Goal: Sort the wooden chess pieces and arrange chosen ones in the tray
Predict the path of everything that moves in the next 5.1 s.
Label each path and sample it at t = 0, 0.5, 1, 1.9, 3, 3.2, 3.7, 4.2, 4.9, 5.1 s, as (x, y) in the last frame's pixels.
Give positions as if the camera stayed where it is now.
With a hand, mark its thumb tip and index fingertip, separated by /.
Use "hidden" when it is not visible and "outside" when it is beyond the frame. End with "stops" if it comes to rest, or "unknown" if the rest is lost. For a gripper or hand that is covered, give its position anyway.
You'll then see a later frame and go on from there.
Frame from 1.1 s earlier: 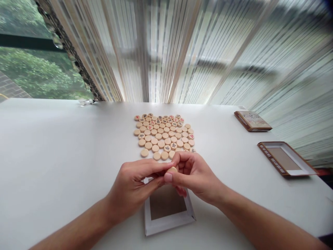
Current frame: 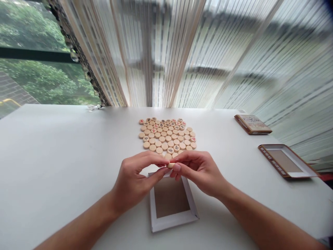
round wooden chess piece with red 帅 character: (171, 165) (167, 175) (155, 188) (152, 180) stops
left hand: (167, 169)/(171, 165) (151, 153)/(155, 152) (154, 161)/(159, 162) (153, 160)/(158, 161) (142, 145)/(146, 147) (142, 143)/(144, 147) (140, 140)/(138, 146) (140, 140)/(141, 141) (143, 144)/(144, 144) (145, 147)/(147, 144)
right hand: (172, 170)/(170, 166) (169, 182)/(162, 174) (160, 190)/(152, 189) (155, 182)/(150, 182) (172, 171)/(170, 175) (177, 160)/(177, 166) (200, 129)/(198, 138) (193, 128)/(191, 132) (187, 144)/(183, 145) (189, 143)/(184, 144)

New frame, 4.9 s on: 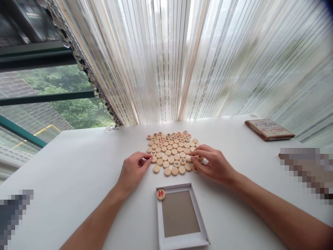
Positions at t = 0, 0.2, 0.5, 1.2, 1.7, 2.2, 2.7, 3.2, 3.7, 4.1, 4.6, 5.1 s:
round wooden chess piece with black 卒 character: (182, 169) (182, 169) (182, 169) (183, 168) (183, 178) stops
left hand: (151, 159)/(153, 158) (153, 161)/(156, 158) (155, 162)/(156, 160) (153, 159)/(155, 161) (157, 171)/(160, 169) (157, 165)/(157, 171) (156, 163)/(157, 165) (157, 145)/(158, 146) (160, 135)/(161, 135) stops
right hand: (193, 157)/(189, 158) (195, 156)/(191, 157) (189, 166)/(185, 163) (183, 169)/(182, 168) (187, 166)/(187, 167) (190, 167)/(188, 165) (188, 167)/(193, 170) (194, 141)/(194, 143) (163, 134)/(166, 133) (163, 136)/(164, 135) (169, 134)/(165, 135) (169, 128)/(167, 129)

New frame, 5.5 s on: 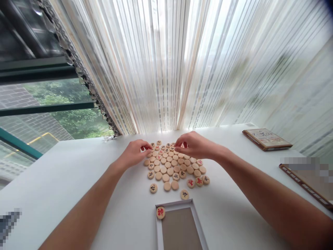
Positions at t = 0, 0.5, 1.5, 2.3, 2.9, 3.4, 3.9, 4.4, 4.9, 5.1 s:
left hand: (151, 150)/(151, 150) (152, 154)/(151, 153) (152, 155)/(152, 155) (148, 163)/(147, 160) (148, 160)/(149, 158) (146, 158)/(149, 157) (154, 159)/(159, 156) stops
right hand: (176, 148)/(176, 150) (177, 148)/(176, 151) (176, 148)/(175, 151) (173, 153)/(172, 156) (173, 154)/(172, 156) (172, 155)/(166, 153) (168, 159)/(166, 162) (168, 161)/(167, 162) (169, 159)/(169, 159) (170, 158)/(170, 160)

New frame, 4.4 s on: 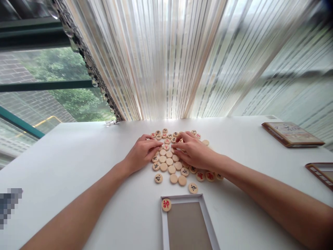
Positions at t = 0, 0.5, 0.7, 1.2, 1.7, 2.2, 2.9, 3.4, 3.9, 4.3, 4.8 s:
left hand: (159, 148)/(164, 145) (160, 148)/(164, 145) (160, 149)/(163, 145) (158, 148)/(161, 146) (161, 149)/(163, 151) (152, 142)/(157, 143) stops
right hand: (175, 151)/(173, 151) (176, 149)/(175, 148) (176, 147)/(177, 149) (176, 149)/(175, 152) (178, 142)/(177, 146) (180, 142)/(180, 143) (179, 144)/(179, 143) (178, 144)/(176, 146) (178, 146)/(174, 147) (187, 137)/(183, 138) (185, 140)/(185, 141)

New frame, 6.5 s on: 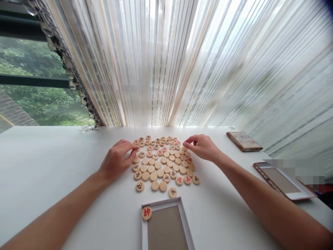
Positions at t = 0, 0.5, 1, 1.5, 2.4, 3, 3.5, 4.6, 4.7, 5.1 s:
round wooden chess piece with black 将 character: hidden (185, 150) (185, 148) (185, 146) (188, 146) (181, 167) (177, 189) (177, 196) (178, 198) (183, 199)
left hand: (134, 151)/(140, 150) (135, 150)/(139, 150) (135, 150)/(139, 150) (135, 149)/(138, 149) (135, 149)/(139, 149) (136, 146)/(138, 144) (178, 192)/(178, 190) (180, 201)/(179, 187) (181, 202)/(179, 189) (184, 207)/(184, 196)
right hand: (184, 143)/(185, 146) (184, 149)/(184, 149) (185, 146)/(182, 147) (186, 146)/(183, 147) (182, 147)/(184, 145) (182, 169)/(179, 163) (180, 194)/(174, 184) (180, 206)/(174, 188) (179, 210)/(174, 190) (180, 215)/(182, 199)

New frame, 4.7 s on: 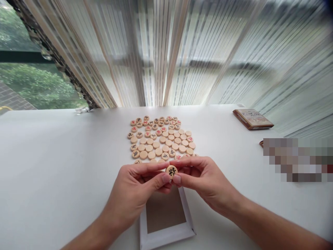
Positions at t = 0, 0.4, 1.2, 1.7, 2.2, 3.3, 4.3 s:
round wooden chess piece with black 将 character: (172, 172) (177, 173) (173, 174) (177, 175) (173, 174) (177, 177) (172, 172)
left hand: (175, 176)/(173, 164) (178, 181)/(179, 170) (174, 173)/(175, 168) (176, 178)/(175, 171) (174, 173)/(174, 167) (180, 187)/(179, 175) (171, 174)/(171, 164)
right hand: (172, 183)/(169, 165) (172, 188)/(176, 173) (174, 178)/(169, 165) (174, 192)/(173, 170) (176, 173)/(169, 163) (174, 189)/(175, 175) (175, 184)/(171, 164)

